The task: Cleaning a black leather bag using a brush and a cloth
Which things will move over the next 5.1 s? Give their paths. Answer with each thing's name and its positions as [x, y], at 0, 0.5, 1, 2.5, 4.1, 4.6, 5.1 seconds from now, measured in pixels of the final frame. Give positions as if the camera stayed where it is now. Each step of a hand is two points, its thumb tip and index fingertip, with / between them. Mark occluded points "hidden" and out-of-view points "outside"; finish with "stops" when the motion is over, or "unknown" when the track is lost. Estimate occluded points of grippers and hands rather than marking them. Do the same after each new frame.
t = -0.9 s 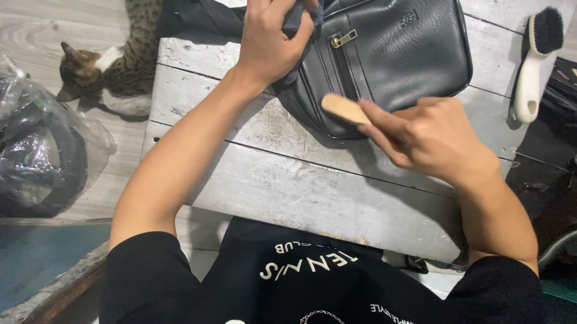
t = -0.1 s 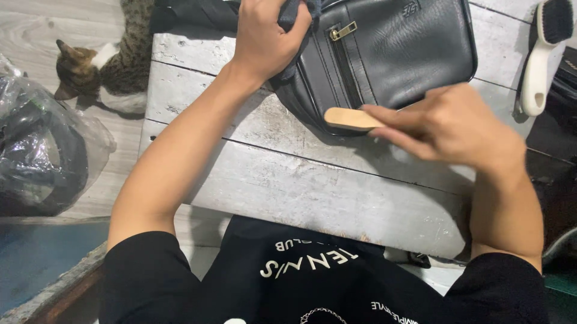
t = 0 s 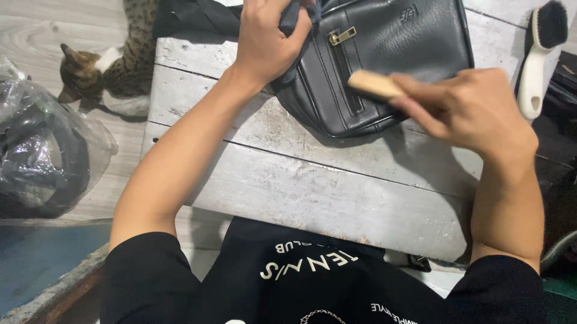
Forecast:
wooden brush: [382, 87] [358, 87] [318, 46] [362, 87] [418, 27] [405, 33] [403, 37]
dark grey cloth: [299, 15] [298, 12] [291, 9] [296, 8] [291, 11] [337, 47] [323, 55]
black leather bag: [379, 56] [377, 55] [375, 56] [376, 55] [375, 62] [377, 69] [379, 70]
left hand: [302, 8]/[302, 11] [300, 6]/[305, 5] [291, 6]/outside [291, 8]/outside [320, 14]/outside [340, 65]/[346, 47] [357, 93]/[369, 75]
right hand: [398, 106]/[393, 83] [372, 109]/[369, 77] [332, 66]/[332, 39] [377, 103]/[374, 77] [426, 51]/[434, 27] [416, 53]/[418, 31] [414, 53]/[415, 31]

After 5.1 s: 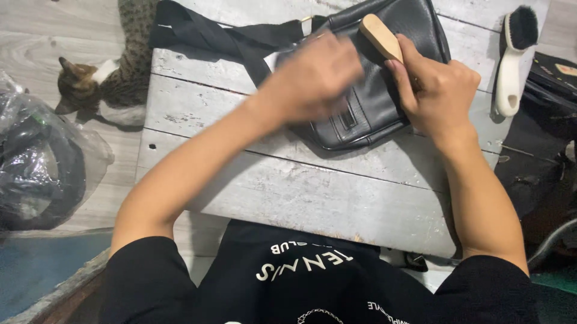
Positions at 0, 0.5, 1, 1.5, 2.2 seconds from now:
wooden brush: [386, 43] [439, 25] [407, 19] [351, 66] [385, 49]
dark grey cloth: [311, 61] [307, 37] [296, 26] stops
black leather bag: [365, 74] [361, 72] [349, 74] stops
left hand: [345, 96]/[355, 79] [312, 42]/[319, 26] [305, 28]/[300, 3] [308, 32]/[304, 8] [308, 31]/[304, 8]
right hand: [397, 57]/[397, 37] [436, 43]/[447, 17] [408, 50]/[417, 20] [369, 79]/[372, 54] [386, 78]/[395, 52]

